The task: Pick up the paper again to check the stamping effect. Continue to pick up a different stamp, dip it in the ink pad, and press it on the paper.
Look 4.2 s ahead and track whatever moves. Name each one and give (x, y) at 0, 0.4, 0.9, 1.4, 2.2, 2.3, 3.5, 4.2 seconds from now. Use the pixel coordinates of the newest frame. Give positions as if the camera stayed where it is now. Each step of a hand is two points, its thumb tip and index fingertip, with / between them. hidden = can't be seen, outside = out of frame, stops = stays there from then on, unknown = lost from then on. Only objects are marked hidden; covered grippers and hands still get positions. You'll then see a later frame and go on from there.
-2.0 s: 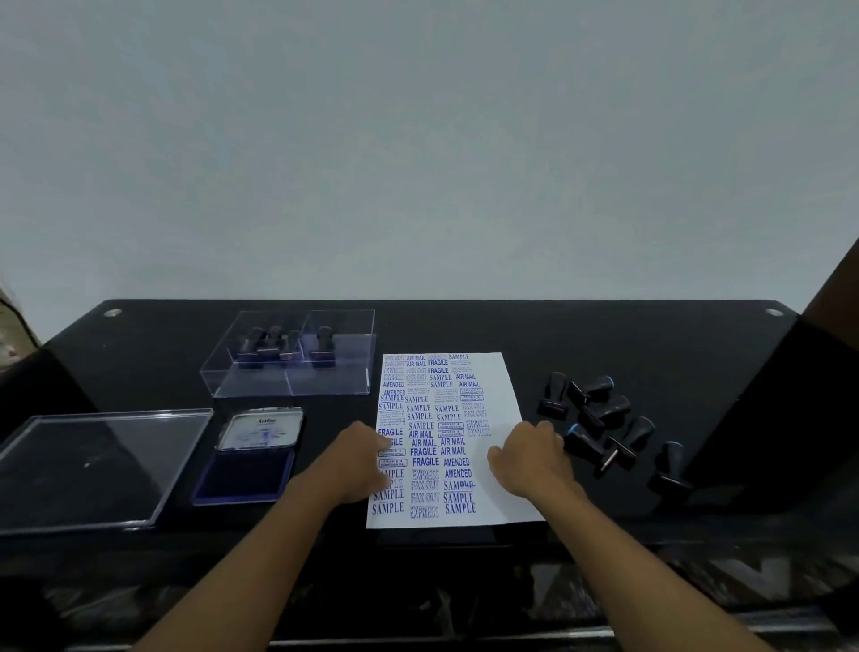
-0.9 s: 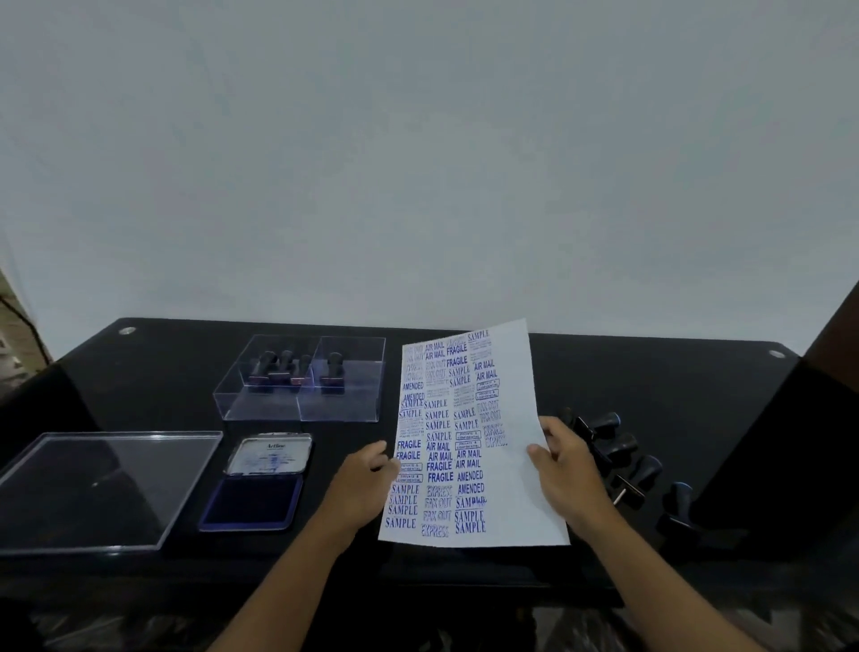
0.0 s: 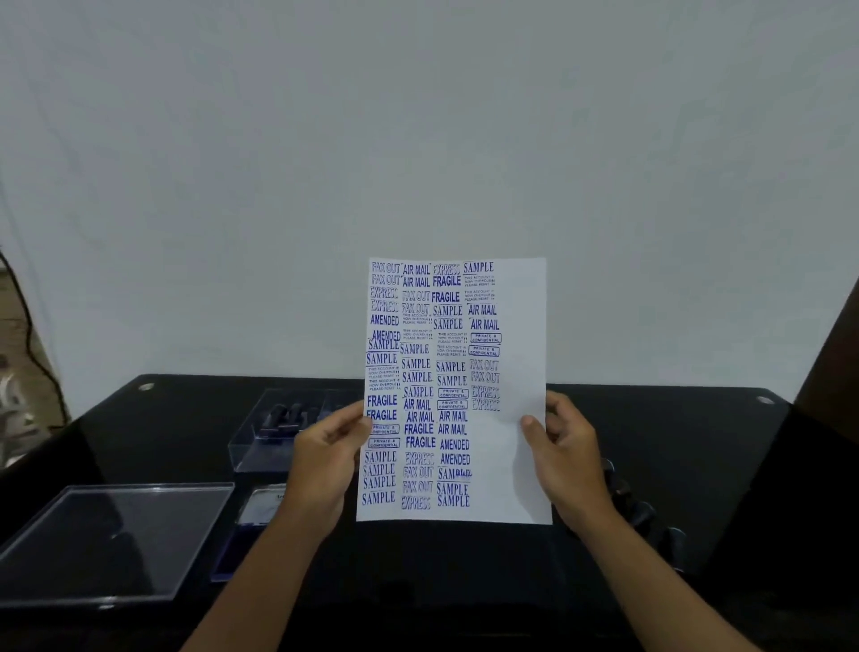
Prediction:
white paper sheet with blue stamp marks: (455, 387) (462, 405) (458, 494) (455, 511) stops
black stamp with purple top: (340, 423) (340, 423) (340, 423) (340, 423) (340, 423) (340, 423) (303, 427) (258, 538)
left hand: (370, 425)/(376, 405) (380, 440)/(388, 419) (386, 522)/(400, 499) (386, 530)/(374, 504) (337, 459)/(340, 439) (310, 442)/(317, 426) (264, 468)/(261, 446) (232, 586)/(251, 534)
right hand: (525, 418)/(522, 400) (530, 434)/(524, 415) (522, 517)/(525, 491) (521, 533)/(523, 524) (360, 443)/(365, 420) (332, 420)/(332, 412) (303, 421)/(302, 405) (252, 537)/(256, 528)

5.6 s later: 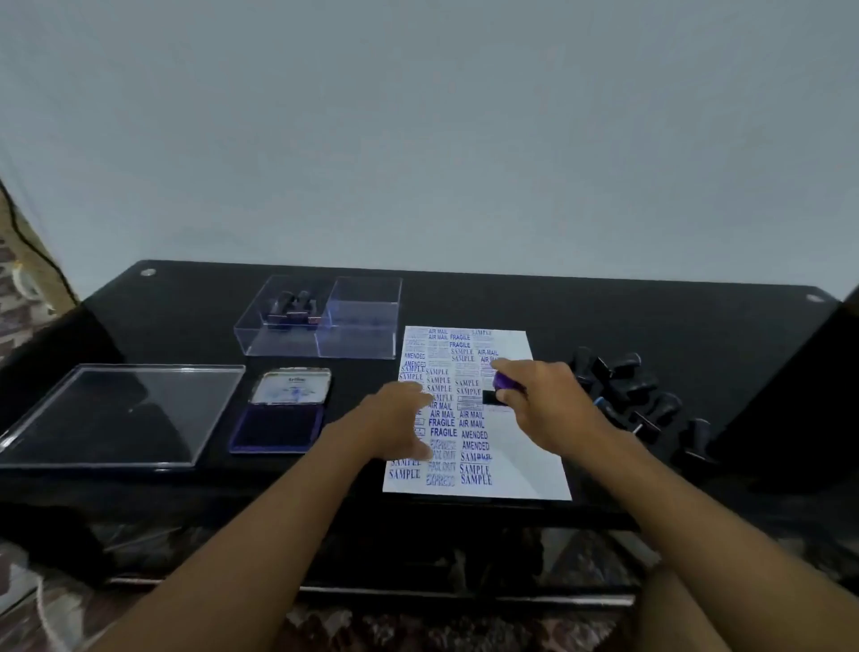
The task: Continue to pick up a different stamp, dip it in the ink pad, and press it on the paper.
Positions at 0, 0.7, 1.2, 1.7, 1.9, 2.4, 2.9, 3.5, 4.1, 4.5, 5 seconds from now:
black stamp with purple top: (501, 391) (510, 406) (506, 409) (501, 400) (503, 408) (500, 363) (320, 384) (271, 413) (271, 413) (345, 387) (518, 398)
left hand: (431, 456)/(429, 390) (437, 457)/(439, 396) (438, 459)/(438, 397) (439, 457)/(439, 397) (438, 458)/(440, 397) (442, 450)/(436, 394) (274, 447)/(285, 376) (244, 463)/(267, 411) (243, 463)/(269, 414) (308, 438)/(310, 371) (433, 456)/(435, 394)
right hand: (501, 386)/(493, 366) (512, 405)/(514, 405) (506, 408)/(507, 403) (508, 388)/(505, 396) (509, 405)/(508, 408) (504, 348)/(503, 353) (315, 377)/(305, 355) (283, 410)/(267, 411) (277, 414)/(263, 408) (341, 382)/(341, 380) (518, 391)/(514, 386)

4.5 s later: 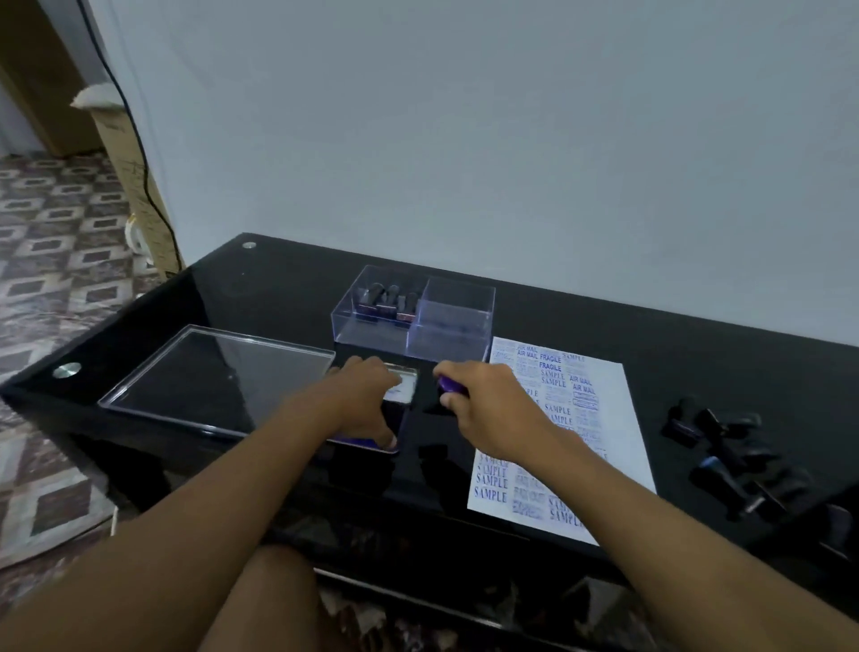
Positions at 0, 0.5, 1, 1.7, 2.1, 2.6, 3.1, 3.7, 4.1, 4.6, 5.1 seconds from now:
black stamp with purple top: (444, 395) (652, 450) (642, 466) (632, 463) (628, 466) (651, 428) (842, 456) outside outside outside hidden
left hand: (397, 440)/(402, 370) (521, 485)/(526, 417) (516, 488)/(520, 423) (516, 487)/(521, 420) (516, 488)/(520, 422) (532, 473)/(521, 419) (674, 468)/(663, 423) (836, 483)/(817, 437) (804, 467)/(787, 430) (572, 372)/(567, 345) (411, 314)/(411, 317)
right hand: (444, 390)/(443, 388) (635, 436)/(628, 429) (624, 455)/(624, 456) (616, 455)/(618, 462) (617, 463)/(615, 465) (629, 415)/(622, 386) (809, 438)/(798, 426) (853, 458)/(840, 473) (818, 421)/(827, 411) (577, 333)/(582, 323) (425, 288)/(421, 294)

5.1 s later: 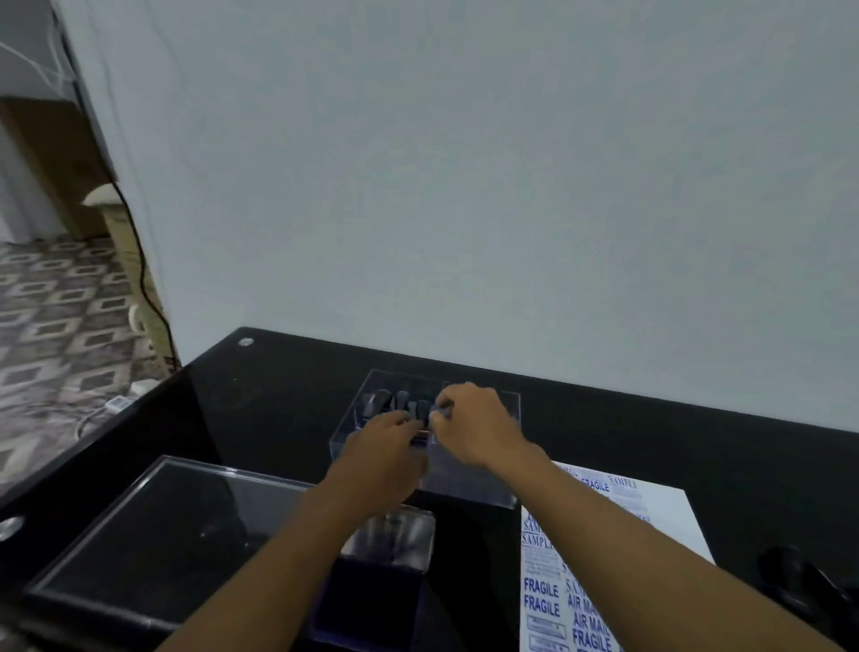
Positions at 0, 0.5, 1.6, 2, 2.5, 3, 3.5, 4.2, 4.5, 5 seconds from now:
black stamp with blue top: (421, 418) (420, 420) (409, 398) (380, 537) (364, 597) (359, 603) (403, 575) outside outside outside
left hand: (422, 448)/(421, 442) (396, 412)/(396, 391) (382, 408)/(386, 391) (333, 531)/(363, 515) outside/(348, 568) (315, 647)/(346, 580) (322, 644)/(356, 559) outside/(595, 602) outside/(593, 604) outside/(601, 605)
right hand: (437, 412)/(433, 416) (406, 394)/(422, 387) (406, 379)/(405, 374) (380, 526)/(368, 513) (376, 593)/(353, 582) (367, 595)/(355, 574) (403, 570)/(392, 551) outside outside outside

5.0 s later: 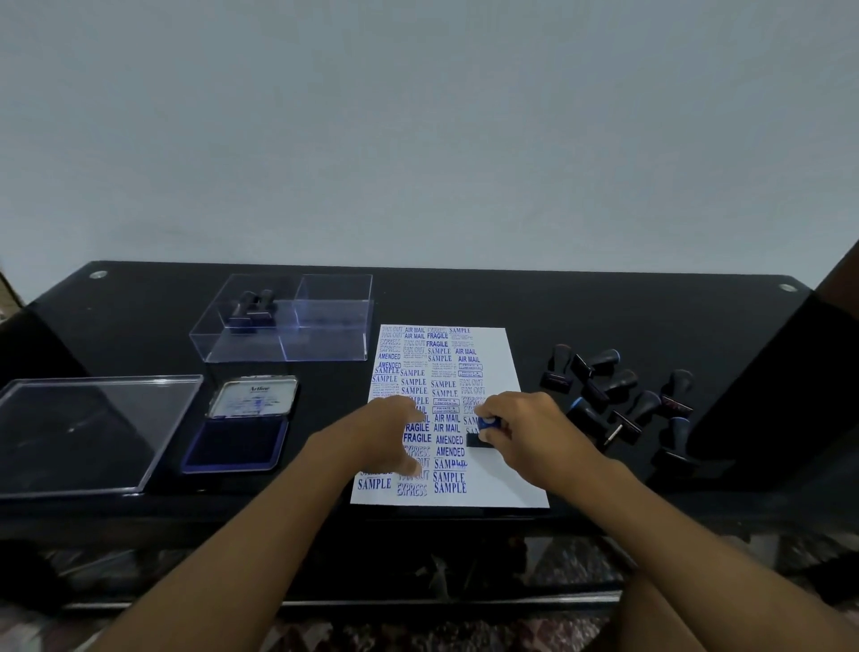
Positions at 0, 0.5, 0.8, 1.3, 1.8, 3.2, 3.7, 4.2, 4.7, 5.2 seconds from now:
black stamp with blue top: (485, 432) (484, 424) (484, 435) (473, 396) (262, 418) (362, 387) (510, 437) (489, 438) (482, 427) (491, 409)
left hand: (422, 466)/(427, 408) (422, 467)/(428, 408) (418, 470)/(425, 411) (422, 450)/(425, 399) (223, 474)/(244, 395) (335, 444)/(328, 380) (450, 475)/(445, 410) (446, 479)/(442, 412) (447, 477)/(443, 413) (446, 471)/(440, 411)
right hand: (484, 424)/(490, 424) (487, 406)/(479, 407) (485, 426)/(480, 423) (476, 385)/(471, 381) (272, 409)/(267, 389) (381, 377)/(371, 345) (509, 423)/(514, 413) (489, 428)/(495, 421) (482, 406)/(470, 398) (495, 390)/(487, 374)

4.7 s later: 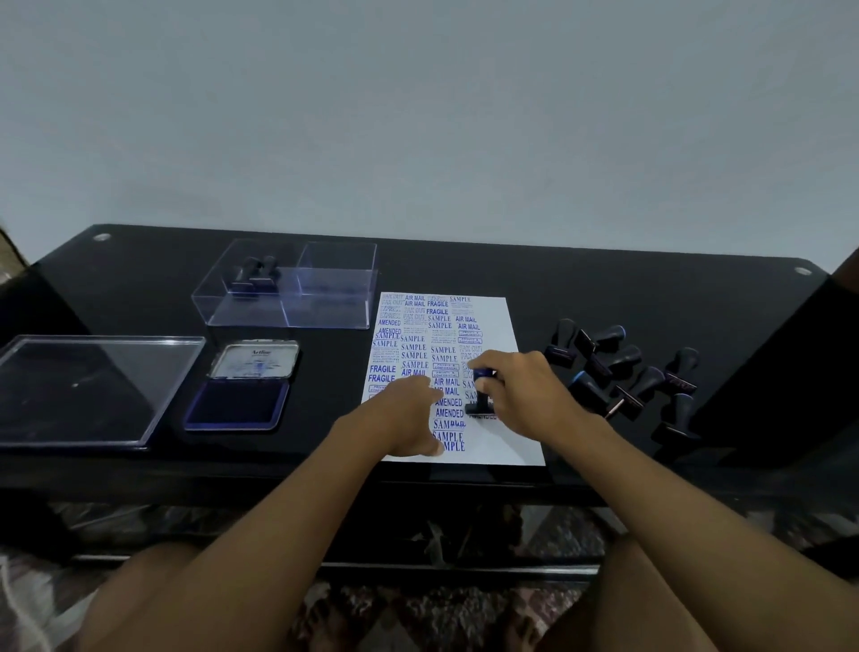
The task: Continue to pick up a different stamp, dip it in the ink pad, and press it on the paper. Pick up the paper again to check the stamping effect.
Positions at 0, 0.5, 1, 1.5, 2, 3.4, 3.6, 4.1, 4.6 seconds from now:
white paper sheet with blue stamp marks: (447, 368) (447, 368) (447, 368) (447, 368) (447, 368) (442, 367) (446, 368) (450, 350) (489, 277)
black stamp with blue top: (482, 393) (492, 373) (550, 370) (746, 408) hidden (712, 417) stops
left hand: (446, 443)/(444, 382) (445, 437)/(441, 379) (493, 405)/(485, 358) (663, 411)/(657, 364) (634, 409)/(626, 371) (369, 431)/(376, 378) (368, 430)/(377, 378) (378, 404)/(378, 357) (392, 309)/(408, 302)
right hand: (483, 374)/(472, 367) (497, 358)/(489, 343) (550, 356)/(554, 349) (732, 386)/(728, 381) (699, 387)/(701, 380) (481, 380)/(497, 389) (495, 352)/(501, 364) (526, 371)/(502, 351) (568, 309)/(557, 279)

